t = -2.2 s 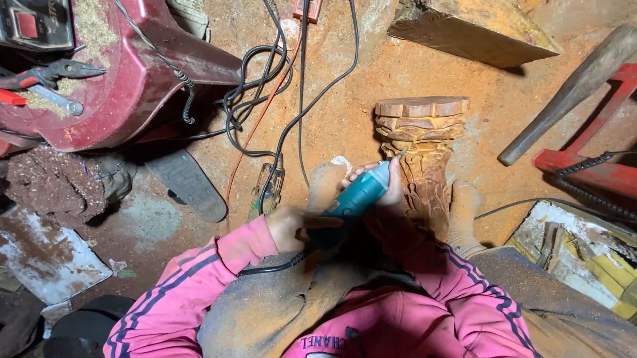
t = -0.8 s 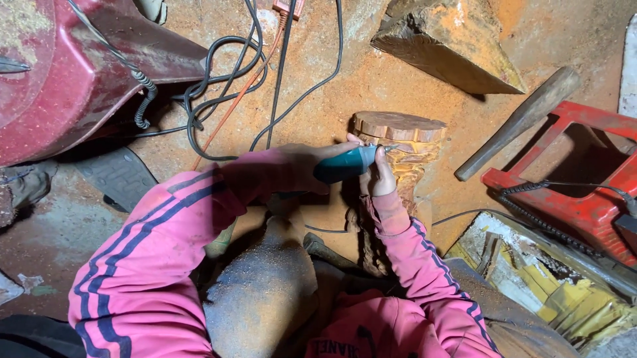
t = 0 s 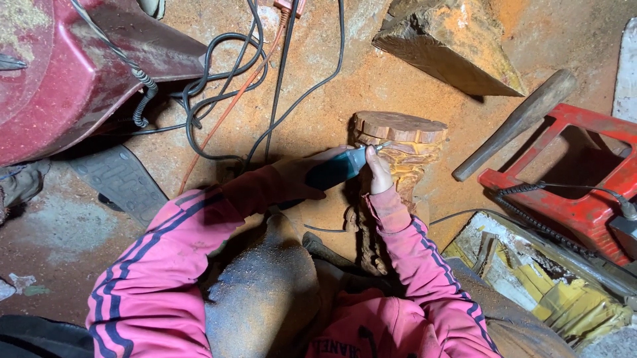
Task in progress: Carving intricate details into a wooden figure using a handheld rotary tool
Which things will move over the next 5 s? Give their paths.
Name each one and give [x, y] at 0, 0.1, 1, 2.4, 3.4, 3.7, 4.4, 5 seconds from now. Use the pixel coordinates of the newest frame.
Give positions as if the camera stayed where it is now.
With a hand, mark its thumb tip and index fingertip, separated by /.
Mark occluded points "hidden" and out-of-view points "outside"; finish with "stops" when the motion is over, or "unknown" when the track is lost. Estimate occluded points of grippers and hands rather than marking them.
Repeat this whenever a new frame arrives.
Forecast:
teal rotary tool: [333, 171] [333, 172] [343, 154] [332, 153] [330, 155] [332, 159] [333, 179] [342, 182]
left hand: [336, 196]/[356, 143] [317, 200]/[346, 152] [311, 163]/[367, 144] [321, 172]/[358, 133] [316, 179]/[347, 135] [322, 181]/[351, 136] [331, 200]/[345, 157] [346, 205]/[353, 153]
right hand: [372, 146]/[360, 158] [373, 148]/[360, 158] [384, 143]/[369, 143] [378, 140]/[363, 144] [372, 141]/[365, 144] [371, 142]/[365, 147] [368, 153]/[363, 160] [375, 147]/[371, 154]

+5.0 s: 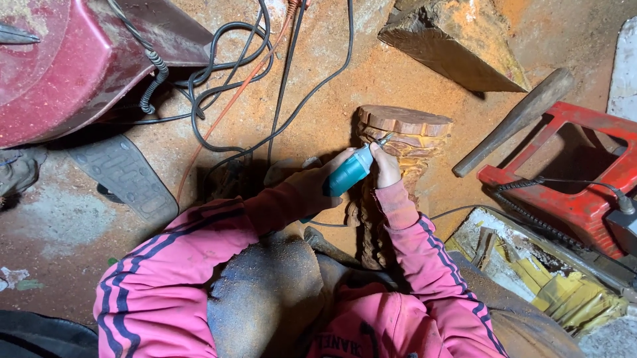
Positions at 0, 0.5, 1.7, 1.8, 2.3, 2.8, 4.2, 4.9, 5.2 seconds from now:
left hand: [348, 199]/[356, 148] [346, 200]/[350, 152] [344, 208]/[346, 157] [341, 211]/[344, 159] [352, 195]/[354, 145] [346, 198]/[350, 147] [336, 193]/[354, 144] [351, 210]/[347, 157] [345, 210]/[337, 168]
right hand: [376, 143]/[371, 150] [371, 140]/[368, 152] [371, 144]/[368, 152] [368, 148]/[366, 156] [374, 140]/[370, 151] [373, 139]/[369, 150] [372, 140]/[366, 147] [363, 151]/[359, 165] [361, 146]/[357, 163]

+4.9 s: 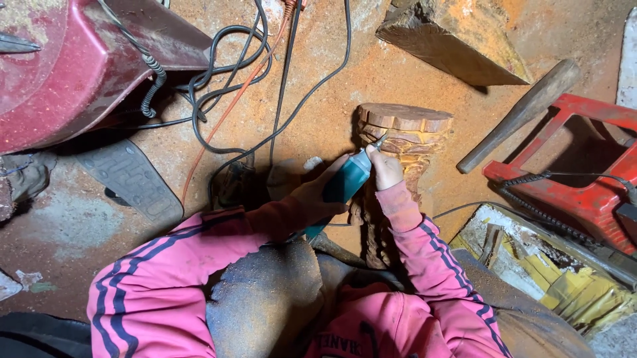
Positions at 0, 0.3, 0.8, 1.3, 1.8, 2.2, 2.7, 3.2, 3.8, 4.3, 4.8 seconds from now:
teal rotary tool: [342, 186] [343, 184] [355, 167] [357, 158] [360, 156] [341, 153] [362, 149] [361, 149] [334, 152] [373, 188] [411, 183]
left hand: [356, 208]/[351, 155] [350, 208]/[341, 167] [352, 198]/[370, 139] [357, 190]/[371, 133] [353, 189]/[373, 133] [352, 186]/[362, 129] [354, 180]/[379, 127] [354, 181]/[377, 127] [347, 190]/[364, 127] [409, 211]/[375, 153] [435, 203]/[400, 158]
right hand: [367, 149]/[364, 163] [365, 144]/[362, 161] [388, 129]/[379, 144] [387, 125]/[369, 125] [392, 126]/[380, 125] [369, 119]/[361, 120] [395, 121]/[382, 120] [394, 117]/[379, 118] [358, 119]/[349, 118] [370, 127]/[363, 137] [391, 132]/[402, 130]

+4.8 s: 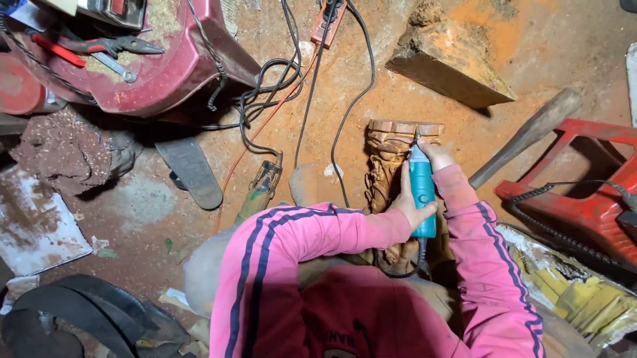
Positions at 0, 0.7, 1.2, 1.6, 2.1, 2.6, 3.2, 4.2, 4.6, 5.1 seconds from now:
teal rotary tool: [422, 189] [429, 190] [428, 191] [418, 191] [361, 142] [376, 140] [373, 134] [359, 132] [345, 133] [353, 129]
left hand: [441, 204]/[409, 163] [446, 203]/[410, 166] [443, 204]/[407, 167] [438, 209]/[403, 158] [363, 170]/[382, 119] [372, 167]/[394, 119] [375, 162]/[395, 113] [351, 155]/[384, 114] [330, 155]/[368, 118] [337, 150]/[379, 115]
right hand: [403, 142]/[418, 144] [405, 145]/[423, 150] [403, 146]/[423, 146] [415, 142]/[414, 148] [393, 112]/[388, 124] [404, 109]/[403, 105] [395, 111]/[387, 107] [385, 112]/[378, 110] [376, 116]/[364, 114] [382, 114]/[371, 111]

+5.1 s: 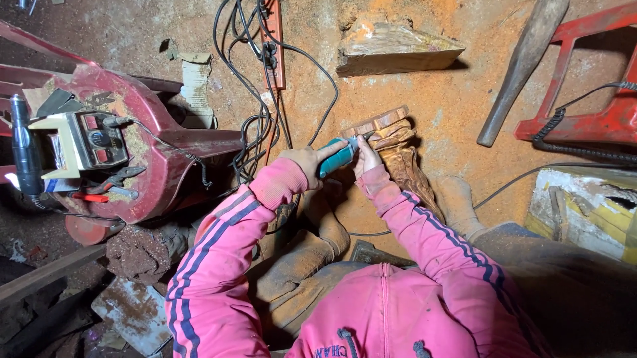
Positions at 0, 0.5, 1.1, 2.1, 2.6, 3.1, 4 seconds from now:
teal rotary tool: [334, 161] [346, 163] [348, 143] [354, 174] [396, 195] [399, 197] [462, 172]
left hand: [320, 188]/[344, 142] [334, 192]/[358, 146] [338, 153]/[367, 135] [342, 200]/[360, 155] [413, 214]/[388, 166] [416, 211]/[385, 171] [484, 184]/[426, 150]
right hand: [359, 135]/[351, 135] [375, 140]/[365, 137] [380, 136]/[351, 127] [376, 141]/[368, 146] [386, 148]/[385, 160] [386, 152]/[389, 163] [488, 171]/[473, 156]

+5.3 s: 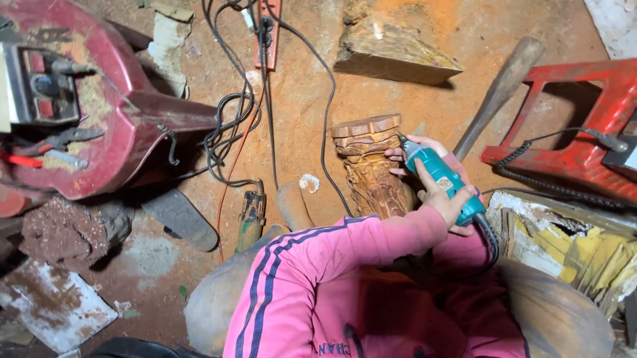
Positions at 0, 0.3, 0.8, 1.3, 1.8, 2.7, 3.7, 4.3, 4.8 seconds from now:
teal rotary tool: [442, 182] [448, 171] [446, 174] [448, 173] [440, 182] [421, 207] [325, 187] [322, 190] [320, 190]
left hand: [477, 188]/[416, 166] [489, 170]/[426, 159] [478, 170]/[418, 169] [480, 173]/[425, 165] [467, 185]/[413, 170] [378, 206]/[374, 204] [325, 221]/[329, 174] [317, 217]/[323, 173] [316, 219]/[320, 176]
right hand: [467, 180]/[409, 137] [466, 148]/[438, 136] [457, 153]/[415, 152] [439, 147]/[464, 156] [421, 156]/[403, 138] [451, 159]/[425, 166] [351, 155]/[343, 156] [347, 156]/[349, 172] [342, 158]/[337, 159]

